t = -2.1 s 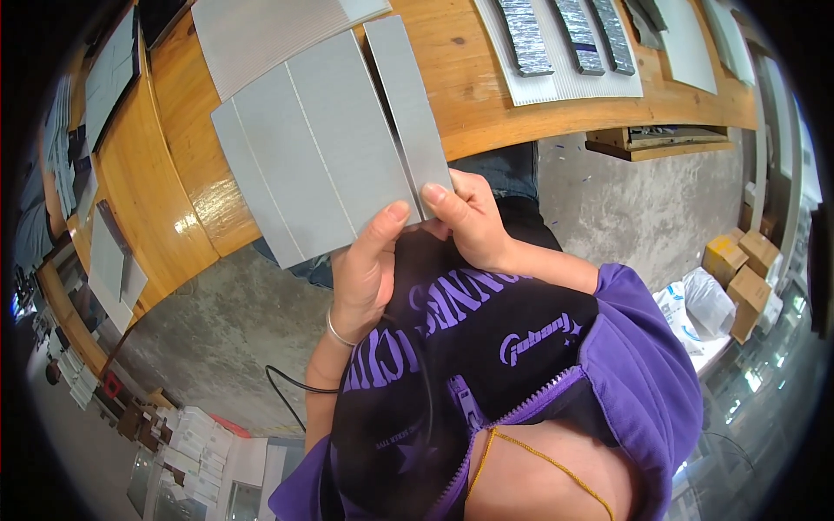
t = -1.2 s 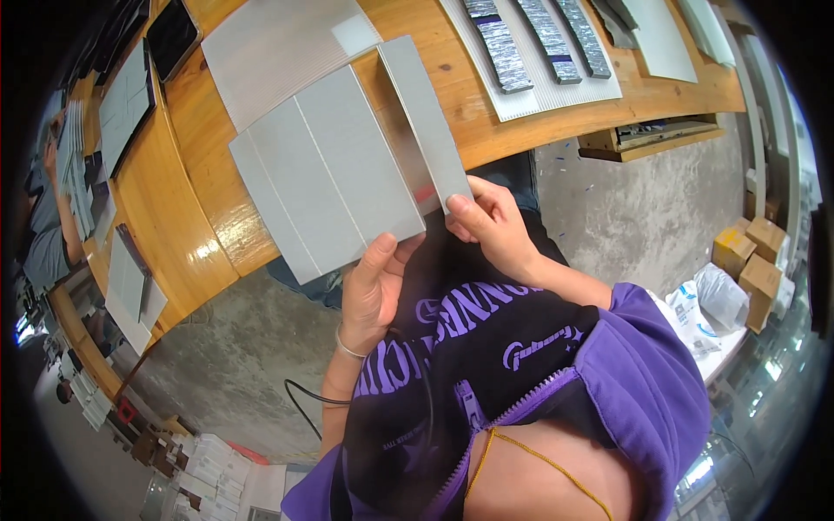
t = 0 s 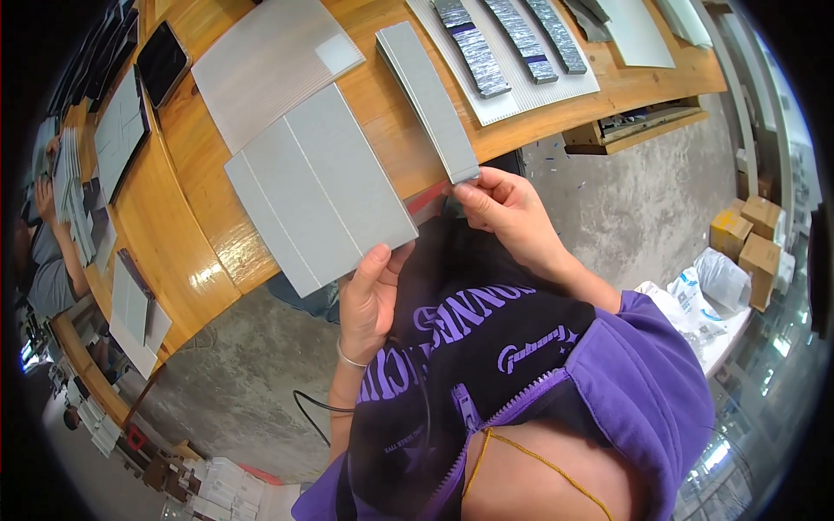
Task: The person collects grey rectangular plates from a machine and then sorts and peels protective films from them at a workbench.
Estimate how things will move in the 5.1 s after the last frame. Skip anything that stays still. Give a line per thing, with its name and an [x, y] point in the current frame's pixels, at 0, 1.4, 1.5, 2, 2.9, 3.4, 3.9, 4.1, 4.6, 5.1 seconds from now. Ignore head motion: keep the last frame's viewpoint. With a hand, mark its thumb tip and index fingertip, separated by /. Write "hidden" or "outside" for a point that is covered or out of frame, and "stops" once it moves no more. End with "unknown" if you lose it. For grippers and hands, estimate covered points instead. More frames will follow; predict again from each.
narrow stack of grey strips: [430, 102] [433, 100] [432, 100] [434, 101] [420, 85] stops
small grey square chip: hidden hidden hidden hidden [481, 165] [485, 165] [504, 172] [506, 191] [499, 213] [495, 220]
left hand: [377, 247]/[372, 217] [387, 252]/[375, 219] [395, 254]/[387, 222] [471, 259]/[480, 212] [476, 258]/[468, 174] [468, 255]/[477, 180] [483, 239]/[486, 189] [500, 236]/[491, 216] [487, 221]/[487, 210] [491, 227]/[487, 218]
right hand: [460, 187]/[447, 192] [477, 178]/[462, 202] [477, 179]/[463, 201] [478, 178]/[465, 199] [484, 179]/[474, 198] [488, 178]/[478, 197] [514, 182]/[496, 198] [518, 198]/[509, 216] [506, 226]/[504, 236] [509, 222]/[509, 218]

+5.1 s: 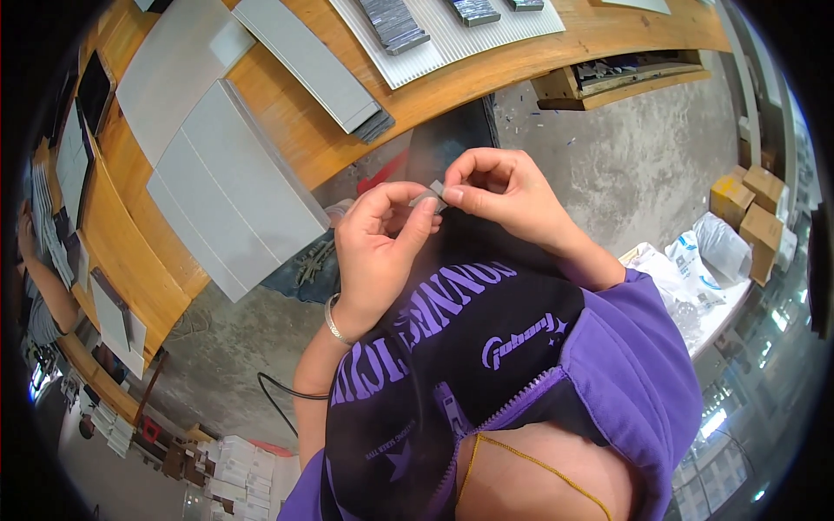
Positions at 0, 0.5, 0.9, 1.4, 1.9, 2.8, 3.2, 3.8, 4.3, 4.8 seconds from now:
small grey square chip: [433, 197] [430, 185] [435, 181] [530, 142] [635, 125] [597, 113] [588, 109] [564, 19] [548, 1] hidden
left hand: [428, 206]/[425, 194] [423, 198]/[423, 177] [424, 196]/[427, 174] [498, 171]/[502, 159] [595, 85]/[596, 71] [597, 113]/[581, 82] [587, 114]/[572, 83] [513, 202]/[502, 172] [421, 257]/[416, 227] [280, 259]/[323, 236]
right hand: [449, 198]/[450, 193] [444, 187]/[447, 185] [445, 183]/[448, 182] [540, 147]/[540, 142] [635, 133]/[632, 125] [609, 121]/[611, 118] [598, 114]/[596, 107] [560, 17]/[564, 5] [549, 13]/outside [351, 256]/[362, 236]

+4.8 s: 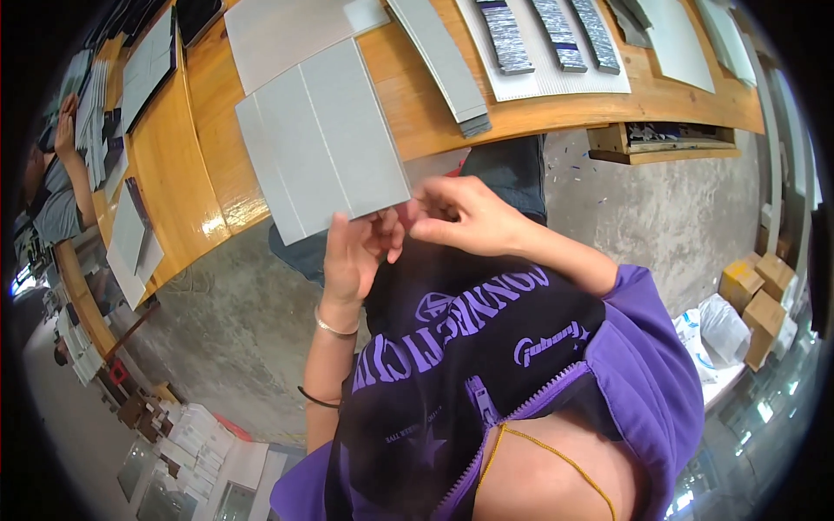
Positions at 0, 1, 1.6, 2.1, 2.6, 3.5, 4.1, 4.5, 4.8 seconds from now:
left hand: [349, 217]/[389, 212] [359, 195]/[377, 195] [353, 198]/[381, 208] [357, 198]/[389, 218] [356, 203]/[386, 222] stops
right hand: [416, 234]/[426, 222] [382, 198]/[380, 214] [385, 195]/[382, 215] [387, 197]/[387, 215] [386, 199]/[392, 218] [387, 199]/[392, 219] unknown

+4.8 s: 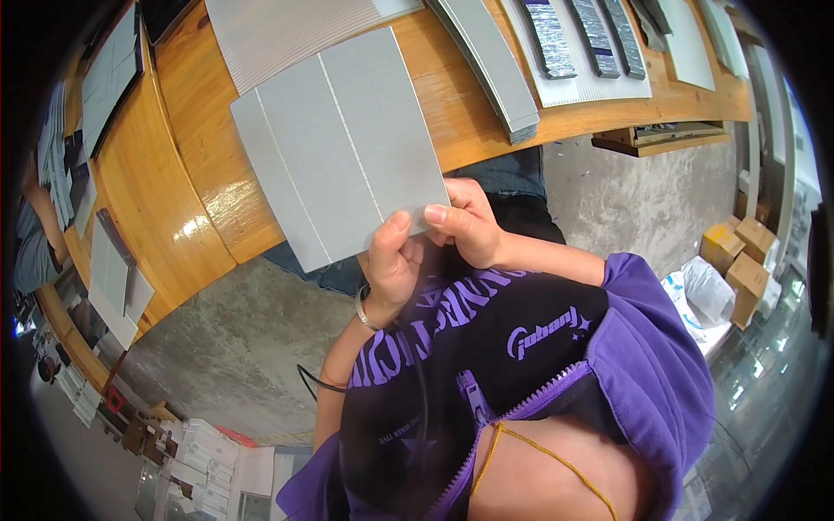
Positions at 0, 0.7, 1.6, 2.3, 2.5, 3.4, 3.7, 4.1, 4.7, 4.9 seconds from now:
wide stack of grey lined plates: [340, 147] [340, 146] [340, 147] [343, 144] [346, 144] [348, 140] [348, 142] [351, 137] stops
thin dark plate sliver: hidden hidden hidden hidden hidden hidden [449, 222] [506, 229] hidden hidden
left hand: [387, 209]/[411, 233] [392, 205]/[421, 231] [390, 211]/[409, 236] [309, 253]/[351, 211] [296, 255]/[326, 219] [325, 246]/[334, 227] [325, 246]/[333, 227] [330, 246]/[337, 225] [340, 243]/[345, 228] [343, 241]/[347, 224]

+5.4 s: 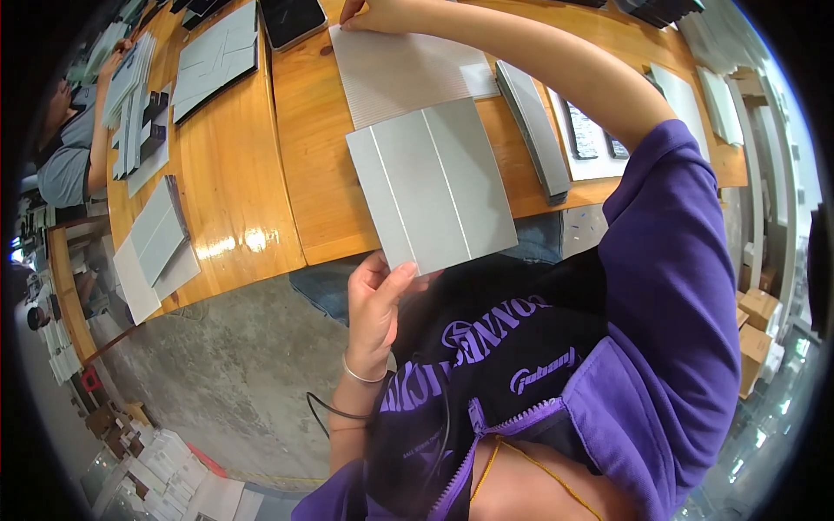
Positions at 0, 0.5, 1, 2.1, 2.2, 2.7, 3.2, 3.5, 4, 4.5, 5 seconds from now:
wide stack of grey lined plates: [430, 187] [428, 190] [435, 175] [435, 175] [434, 175] [414, 189] [339, 217] [321, 211] [323, 204] stops
right hand: [349, 21]/[349, 16] [467, 151]/[478, 153] [445, 271]/[438, 283] [489, 241]/[483, 257] [489, 241]/[482, 258] [471, 255]/[462, 263] [399, 277]/[394, 280] [384, 259]/[383, 273] [357, 288]/[363, 293] [344, 265]/[370, 296] [343, 264]/[356, 288]

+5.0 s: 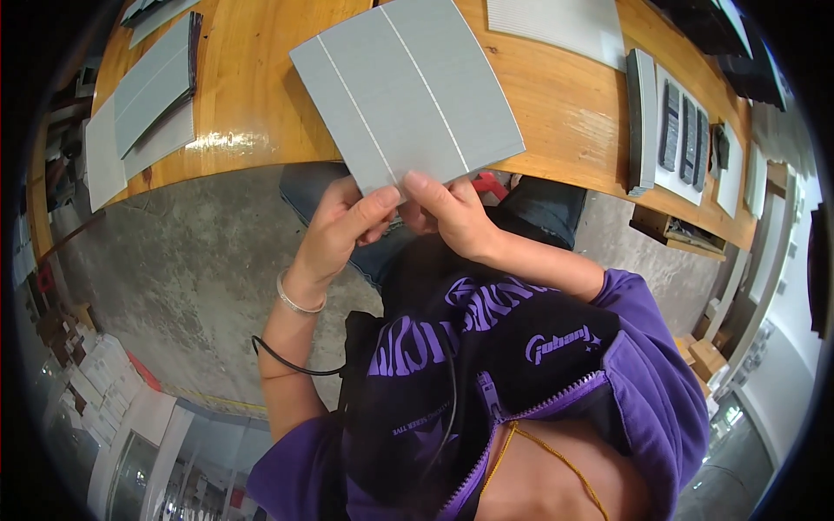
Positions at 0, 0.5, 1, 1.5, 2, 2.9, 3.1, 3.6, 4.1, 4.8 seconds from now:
wide stack of grey lined plates: [407, 95] [404, 97] [403, 99] [402, 99] [423, 99] [423, 89] [422, 89] [425, 90] [431, 90] [452, 104]
narrow stack of grey strips: hidden hidden hidden hidden [326, 125] [326, 107] [326, 103] [312, 98] [306, 93] [303, 98]
left hand: [388, 187]/[392, 210] [384, 194]/[400, 203] [385, 199]/[411, 195] [384, 197]/[411, 193] [353, 192]/[380, 197] [365, 184]/[364, 208] [362, 179]/[362, 203] [349, 171]/[348, 200] [334, 166]/[336, 198] [346, 174]/[344, 188]
right hand: [407, 175]/[405, 210] [407, 172]/[405, 203] [407, 175]/[402, 200] [406, 177]/[402, 200] [414, 176]/[396, 204] [411, 176]/[414, 219] [415, 172]/[412, 214] [422, 175]/[420, 215] [440, 175]/[442, 217] [463, 193]/[474, 228]

